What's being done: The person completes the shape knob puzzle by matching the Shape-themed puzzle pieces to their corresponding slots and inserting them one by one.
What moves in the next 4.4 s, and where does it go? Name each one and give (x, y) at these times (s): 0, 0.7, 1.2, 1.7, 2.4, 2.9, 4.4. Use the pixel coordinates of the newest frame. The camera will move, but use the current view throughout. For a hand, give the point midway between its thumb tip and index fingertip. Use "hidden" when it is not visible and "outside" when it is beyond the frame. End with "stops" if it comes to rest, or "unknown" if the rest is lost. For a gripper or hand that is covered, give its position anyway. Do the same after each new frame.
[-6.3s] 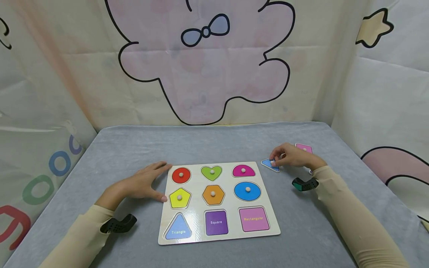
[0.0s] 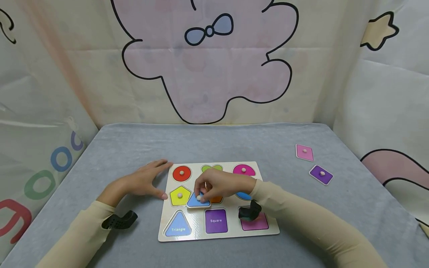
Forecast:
blue triangle puzzle piece: (199, 199) (187, 211) (178, 221) (178, 225) stops
right hand: (201, 202) (189, 213) (179, 222) (178, 227) (179, 228) (180, 225) (220, 187)

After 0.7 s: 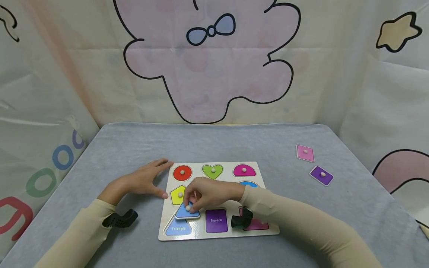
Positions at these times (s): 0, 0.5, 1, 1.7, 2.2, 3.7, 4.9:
blue triangle puzzle piece: (188, 211) (179, 220) (178, 224) stops
right hand: (190, 213) (180, 222) (179, 226) (180, 228) (181, 225) (221, 187) (276, 174)

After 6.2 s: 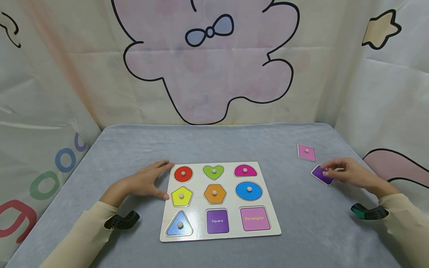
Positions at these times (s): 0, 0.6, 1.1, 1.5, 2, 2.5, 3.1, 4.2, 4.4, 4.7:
purple square puzzle piece: (323, 175) (322, 174) (319, 172) (310, 172) (299, 171) (286, 172) (275, 175) (253, 181) (249, 183) (242, 187)
right hand: (327, 173) (328, 174) (325, 173) (315, 173) (304, 172) (291, 174) (279, 177) (256, 184) (252, 186) (245, 189)

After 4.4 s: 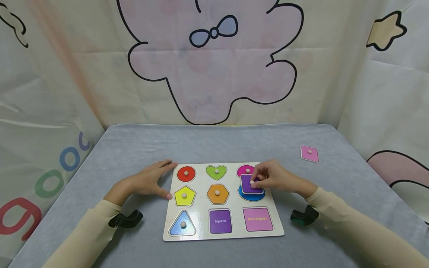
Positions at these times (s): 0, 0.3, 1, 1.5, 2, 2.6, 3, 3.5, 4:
purple square puzzle piece: (252, 184) (245, 187) (230, 202) (222, 213) (221, 219) stops
right hand: (255, 186) (248, 190) (233, 205) (226, 216) (224, 223) (224, 224) (223, 224) (222, 224) (223, 217)

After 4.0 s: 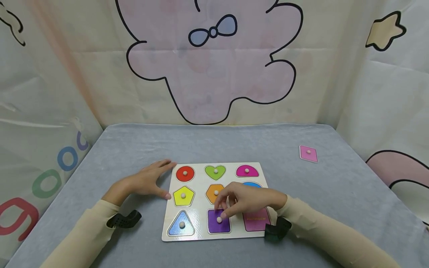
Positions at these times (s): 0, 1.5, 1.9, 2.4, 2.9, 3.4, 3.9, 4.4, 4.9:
pink rectangle puzzle piece: (308, 154) (308, 154) (308, 154) (308, 153) (308, 153) (305, 151) (301, 146) (294, 145) (290, 144)
right hand: (222, 218) (283, 134) (302, 133) (313, 148) (314, 154) (312, 151) (306, 147) (299, 146) (294, 145)

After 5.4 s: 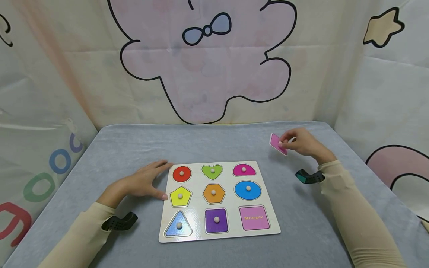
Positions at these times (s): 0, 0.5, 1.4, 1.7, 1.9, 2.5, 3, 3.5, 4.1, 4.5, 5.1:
pink rectangle puzzle piece: (279, 144) (270, 148) (260, 150) (257, 148) (256, 149) (259, 165) (257, 181) (254, 196) (251, 208) (252, 213) (250, 218)
right hand: (282, 145) (274, 149) (264, 152) (262, 149) (261, 150) (263, 166) (260, 183) (256, 198) (253, 210) (254, 215) (252, 221)

